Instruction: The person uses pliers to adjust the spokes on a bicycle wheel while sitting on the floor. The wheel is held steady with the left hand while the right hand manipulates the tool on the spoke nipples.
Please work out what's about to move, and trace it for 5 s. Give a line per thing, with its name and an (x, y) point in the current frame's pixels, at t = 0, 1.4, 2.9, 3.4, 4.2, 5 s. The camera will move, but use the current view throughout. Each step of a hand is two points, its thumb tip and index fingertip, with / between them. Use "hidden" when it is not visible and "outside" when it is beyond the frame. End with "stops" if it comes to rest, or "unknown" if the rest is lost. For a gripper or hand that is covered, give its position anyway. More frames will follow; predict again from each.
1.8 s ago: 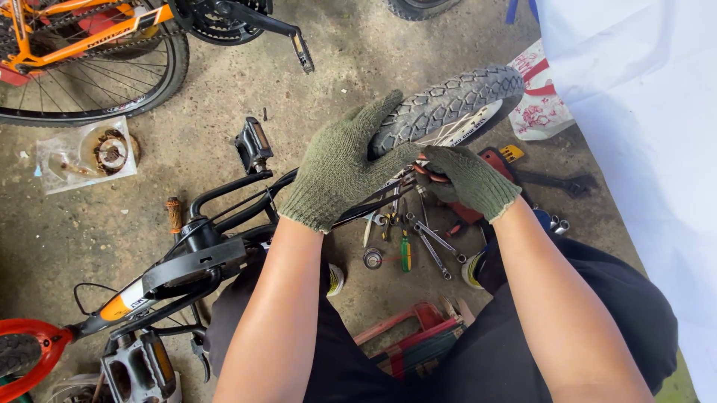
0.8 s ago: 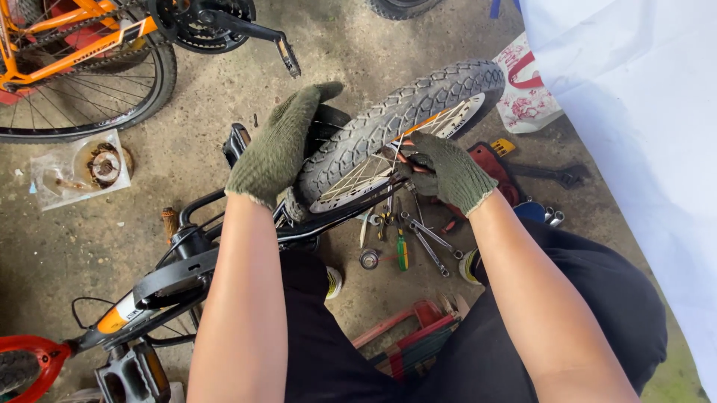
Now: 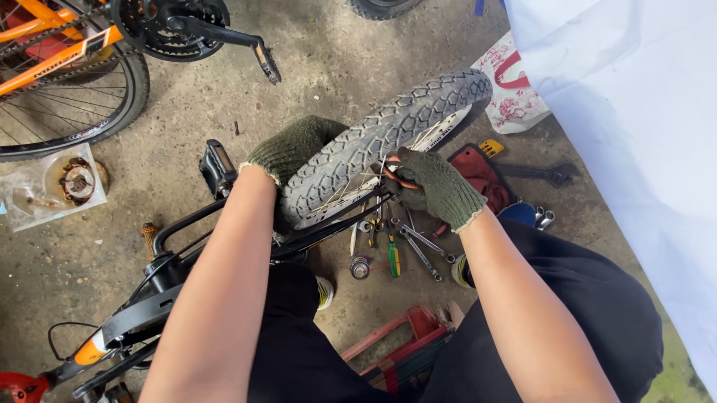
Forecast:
red-handled pliers: (392, 171) (396, 176) (390, 186) (364, 190) (374, 183) (372, 187)
bicycle wheel with grey tire and white rim: (383, 151) (376, 163) (376, 154) (371, 158) stops
left hand: (336, 143)/(354, 134) (342, 143)/(354, 128) (328, 137)/(340, 121) (331, 141)/(347, 130) (340, 126)/(352, 121) (337, 127)/(346, 116)
right hand: (402, 155)/(391, 164) (412, 172)/(396, 164) (397, 204)/(392, 187) (379, 202)/(370, 185) (385, 201)/(372, 177) (351, 221)/(371, 200)

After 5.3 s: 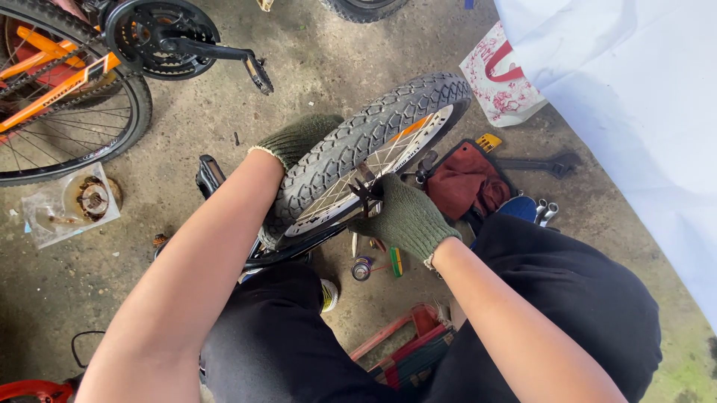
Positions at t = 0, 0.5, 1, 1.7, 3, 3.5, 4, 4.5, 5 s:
left hand: (337, 130)/(342, 133) (330, 137)/(340, 137) (332, 132)/(339, 135) (332, 135)/(336, 136) (332, 126)/(342, 126) (331, 130)/(337, 130) (324, 128)/(332, 119) (337, 133)/(340, 135) (335, 133)/(336, 135)
right hand: (347, 227)/(369, 192) (366, 206)/(385, 182) (369, 225)/(379, 187) (368, 215)/(370, 176) (365, 199)/(370, 169) (372, 207)/(370, 180) (368, 210)/(367, 186) (345, 206)/(356, 169) (350, 203)/(354, 167)

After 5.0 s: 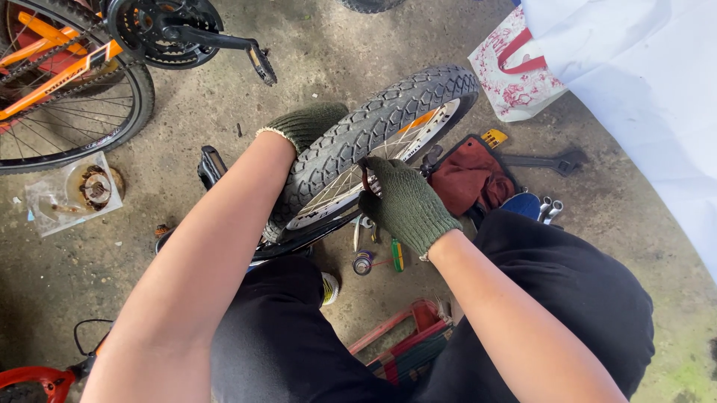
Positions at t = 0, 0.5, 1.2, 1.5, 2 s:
red-handled pliers: (369, 178) (368, 175) (361, 169) (353, 170) (378, 164)
left hand: (343, 125)/(344, 127) (344, 127)/(346, 129) (341, 132)/(336, 145) (344, 125)/(342, 133) (330, 101)/(332, 97)
right hand: (358, 196)/(362, 159) (353, 188)/(357, 162) (364, 174)/(359, 164) (362, 171)/(349, 163) (383, 178)/(374, 152)

